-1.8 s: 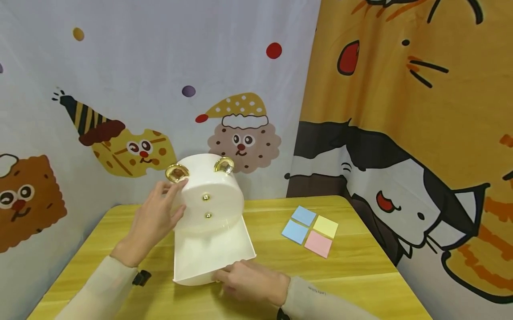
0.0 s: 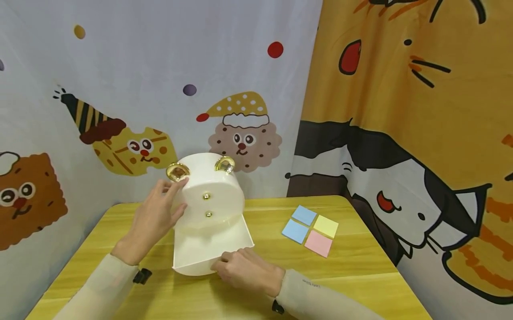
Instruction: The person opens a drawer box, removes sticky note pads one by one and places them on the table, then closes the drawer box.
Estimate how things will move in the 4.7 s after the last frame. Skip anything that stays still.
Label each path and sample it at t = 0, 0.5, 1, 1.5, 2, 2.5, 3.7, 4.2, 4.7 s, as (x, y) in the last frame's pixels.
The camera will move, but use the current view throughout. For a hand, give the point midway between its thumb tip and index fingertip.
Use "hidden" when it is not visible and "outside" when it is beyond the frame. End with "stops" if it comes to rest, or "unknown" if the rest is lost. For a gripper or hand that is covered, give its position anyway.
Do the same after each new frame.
white plastic drawer with gold knob: (212, 250) (210, 247) (209, 244) (209, 242) (208, 239) (207, 236) (205, 232) stops
right hand: (219, 273) (218, 268) (218, 262) (217, 257) (216, 250) (214, 247) (214, 239) stops

